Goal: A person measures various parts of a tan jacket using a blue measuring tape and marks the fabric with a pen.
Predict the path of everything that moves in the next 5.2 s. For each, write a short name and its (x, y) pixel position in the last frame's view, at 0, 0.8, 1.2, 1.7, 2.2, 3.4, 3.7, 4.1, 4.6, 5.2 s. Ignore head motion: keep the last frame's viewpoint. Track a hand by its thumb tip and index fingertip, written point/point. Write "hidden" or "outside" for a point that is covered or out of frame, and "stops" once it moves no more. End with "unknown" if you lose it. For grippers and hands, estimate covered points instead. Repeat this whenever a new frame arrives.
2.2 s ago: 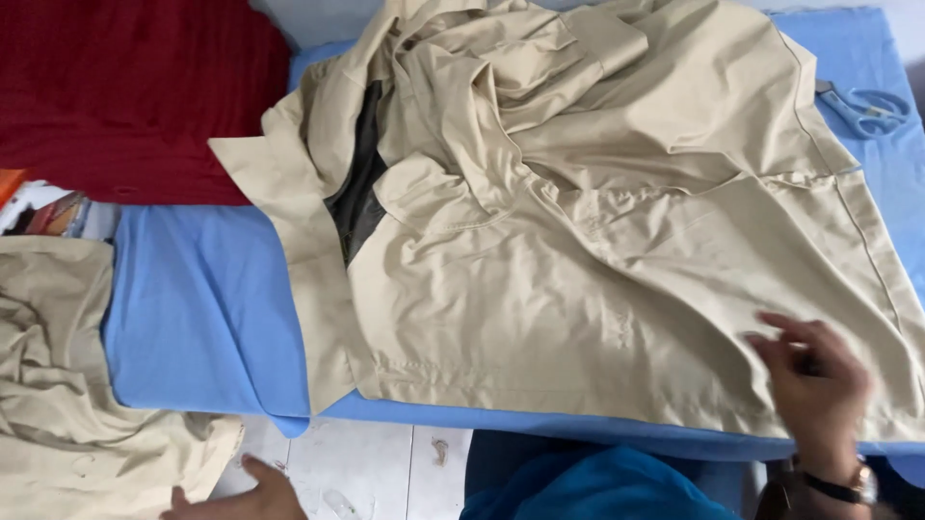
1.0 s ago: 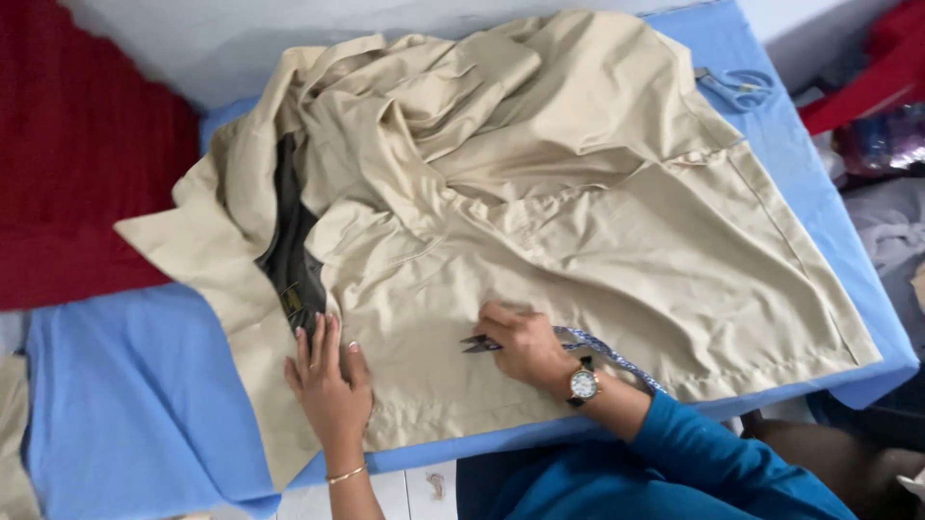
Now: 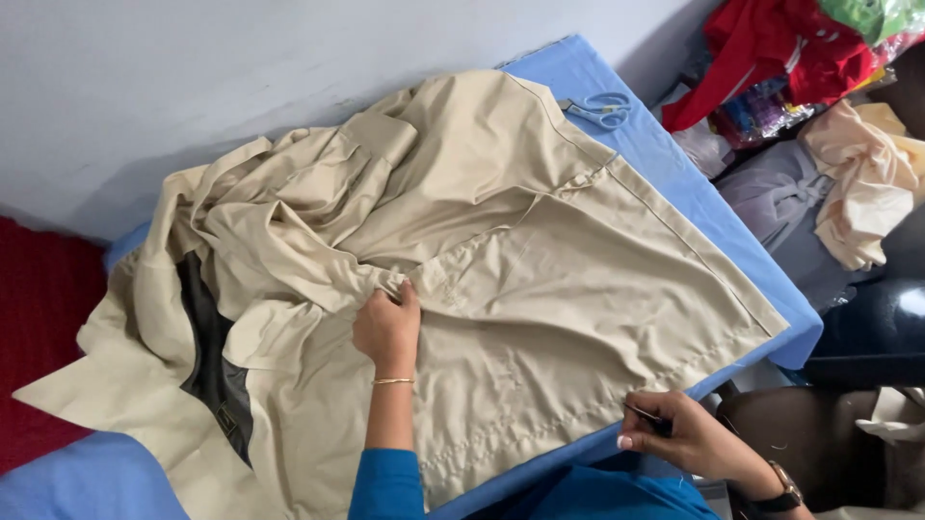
tan jacket: (405, 289) (402, 281) (398, 278) (387, 279) (387, 280) (385, 282) (385, 281) (386, 279) (388, 285) (415, 285)
thread snips with blue patterned lanyard: (649, 419) (449, 286) (446, 289) (440, 292) (443, 291) (438, 293) (439, 304) (460, 314) (466, 307) (592, 178)
left hand: (404, 283)/(400, 313) (418, 294)/(412, 293) (409, 289)/(403, 284) (402, 291)/(397, 282) (400, 291)/(393, 283) (400, 294)/(396, 286) (400, 294)/(396, 285) (398, 293)/(394, 285) (403, 295)/(397, 289) (436, 294)/(422, 275)
right hand: (615, 439)/(639, 446) (443, 295)/(445, 278) (442, 298)/(445, 283) (439, 301)/(446, 290) (440, 297)/(445, 292) (435, 300)/(443, 293) (433, 313)/(433, 300) (437, 325)/(448, 322) (460, 318)/(453, 305) (584, 186)/(583, 166)

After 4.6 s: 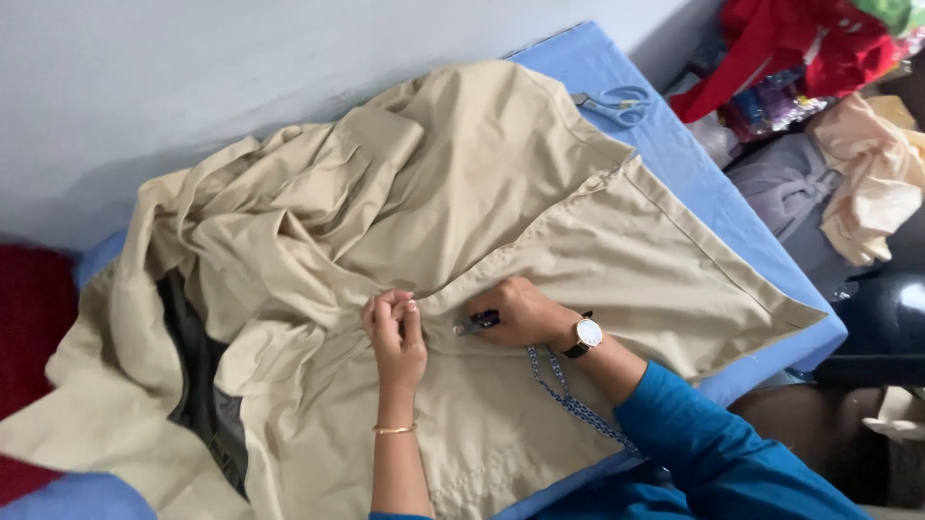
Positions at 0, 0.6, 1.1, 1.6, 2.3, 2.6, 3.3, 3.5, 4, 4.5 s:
tan jacket: (397, 296) (425, 296) (438, 280) (441, 269) (440, 264) (438, 266) (441, 261) stops
thread snips with blue patterned lanyard: (483, 319) (613, 176) (617, 172) (619, 172) (622, 168) (621, 168) (610, 184) (604, 192) (602, 183) (597, 187)
left hand: (412, 305)/(406, 298) (449, 305)/(435, 286) (588, 204)/(582, 195) (586, 189)/(577, 185) (592, 186)/(582, 183) (585, 178)/(577, 181) (583, 175)/(569, 182) (582, 174)/(572, 178) stops
right hand: (476, 331)/(468, 316) (604, 184)/(603, 163) (599, 172)/(610, 161) (606, 175)/(614, 160) (605, 170)/(608, 157) (605, 172)/(609, 158) (595, 194)/(612, 188) (593, 201)/(611, 198) (595, 191)/(608, 197) (588, 195)/(599, 197)

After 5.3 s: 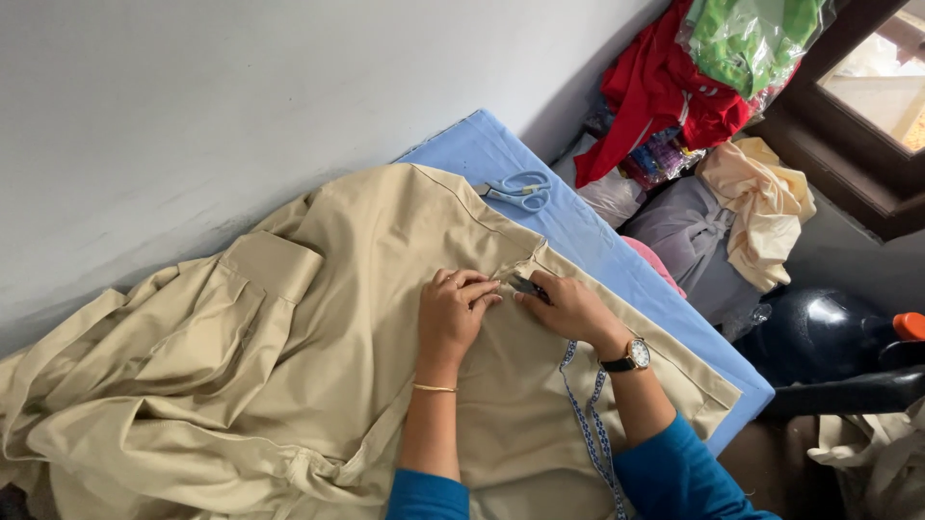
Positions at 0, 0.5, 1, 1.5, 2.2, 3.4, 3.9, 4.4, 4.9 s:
tan jacket: (358, 397) (357, 396) (356, 397) (356, 396) (355, 397) (338, 442) (341, 447) (328, 476) (312, 475)
thread snips with blue patterned lanyard: (528, 287) (522, 290) (510, 295) (506, 295) (496, 295) (534, 276) (529, 281) (478, 334) (315, 417)
left hand: (499, 297)/(498, 286) (493, 284)/(483, 290) (494, 284)/(483, 289) (485, 279)/(476, 285) (485, 278)/(479, 285) outside outside (297, 461)/(253, 443) (284, 464)/(241, 442)
right hand: (519, 300)/(535, 298) (511, 301)/(526, 300) (500, 301)/(518, 301) (497, 302)/(514, 304) (488, 304)/(507, 306) (522, 283)/(510, 263) (512, 290)/(507, 272) (446, 343)/(444, 328) (294, 434)/(289, 438)

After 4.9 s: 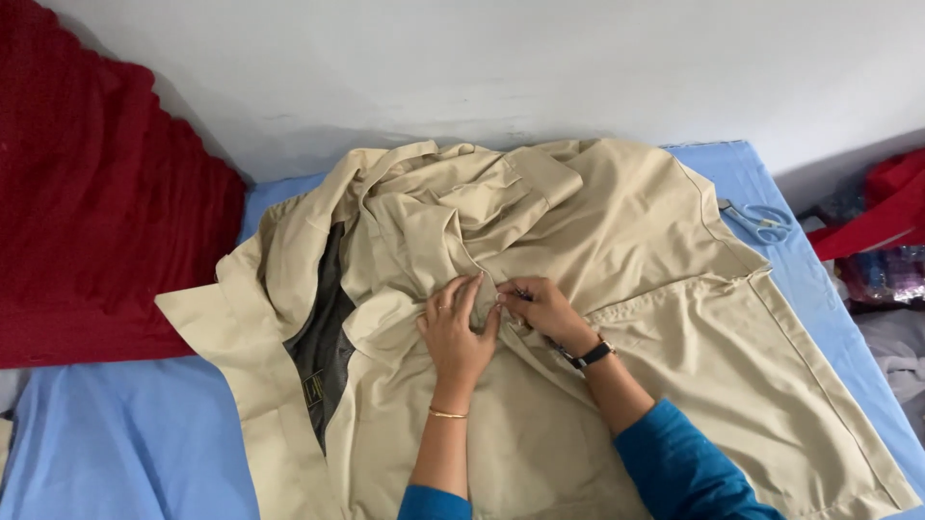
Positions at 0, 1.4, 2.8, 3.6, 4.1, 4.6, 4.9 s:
tan jacket: (506, 332) (507, 327) (529, 321) (561, 343) (562, 342) (572, 333) (548, 337)
thread snips with blue patterned lanyard: (522, 296) (509, 301) (767, 275) (833, 347) (791, 369) (819, 363) (829, 343)
left hand: (497, 311)/(483, 277) (489, 299)/(472, 282) (556, 326)/(545, 296) (555, 396)/(597, 374) (569, 401)/(594, 377) (574, 397)/(597, 379) (686, 363)/(704, 348)
right hand: (502, 299)/(496, 300) (501, 308)/(508, 302) (733, 288)/(730, 255) (819, 335)/(798, 322) (805, 381)/(760, 347) (814, 367)/(790, 340) (801, 325)/(799, 318)

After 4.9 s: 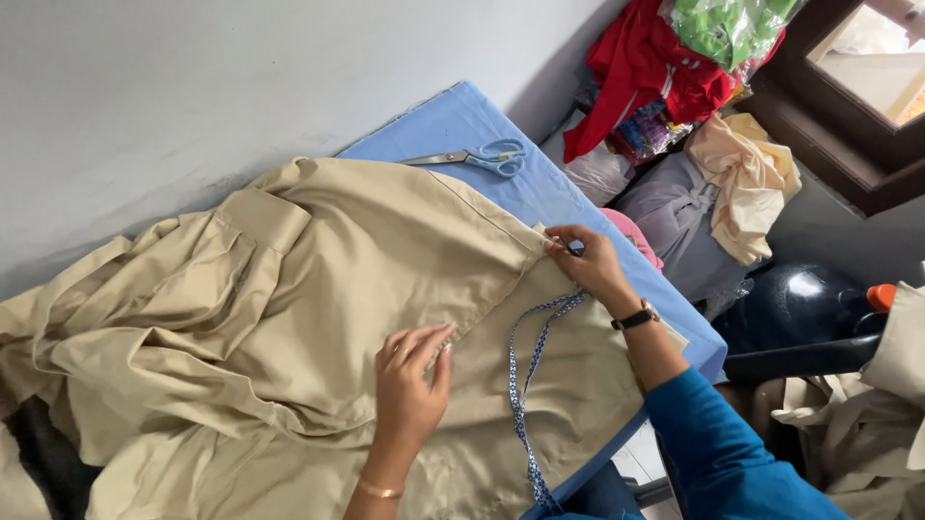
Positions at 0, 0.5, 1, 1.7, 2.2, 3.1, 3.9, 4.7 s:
thread snips with blue patterned lanyard: (572, 248) (567, 243) (570, 239) (567, 241) (526, 264) (522, 264) (524, 271) (535, 256)
left hand: (446, 347)/(454, 325) (533, 260)/(516, 249) (522, 247)/(515, 256) (497, 249)/(499, 251) (506, 255)/(502, 256) (507, 257)/(508, 261) (491, 252)/(495, 259) (477, 249)/(493, 264)
right hand: (546, 244)/(545, 236) (541, 239)/(546, 242) (547, 234)/(549, 240) (544, 242)/(556, 234) (519, 272)/(530, 260) (514, 267)/(525, 264) (510, 270)/(522, 259) (520, 253)/(534, 250)

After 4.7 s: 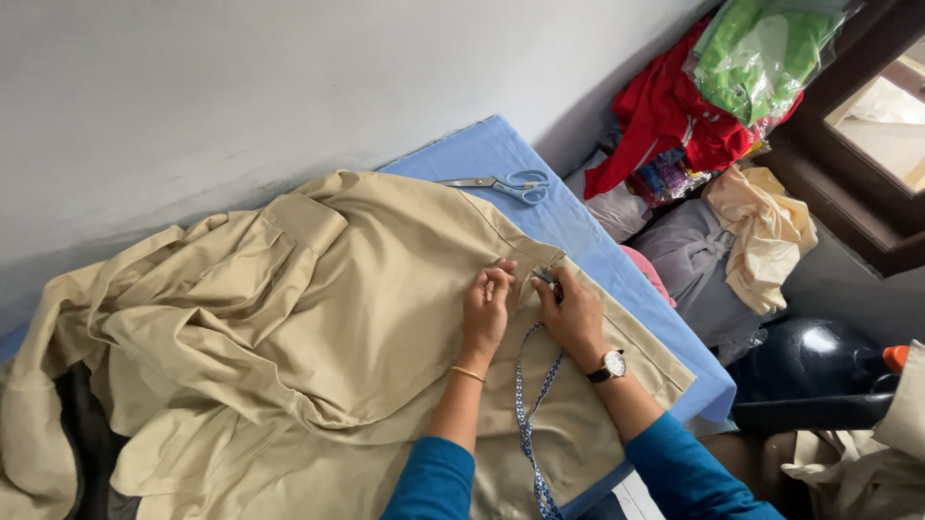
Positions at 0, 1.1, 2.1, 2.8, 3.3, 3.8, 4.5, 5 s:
tan jacket: (358, 368) (244, 474) (256, 478) (296, 420) (297, 421) (307, 441) (303, 427) (308, 426)
thread snips with blue patterned lanyard: (551, 282) (446, 504) (204, 278) hidden hidden (525, 336) (599, 461) (574, 461)
left hand: (497, 269)/(511, 285) outside/(419, 509) outside outside outside outside outside outside
right hand: (537, 278)/(550, 276) outside (226, 290)/(200, 300) unknown

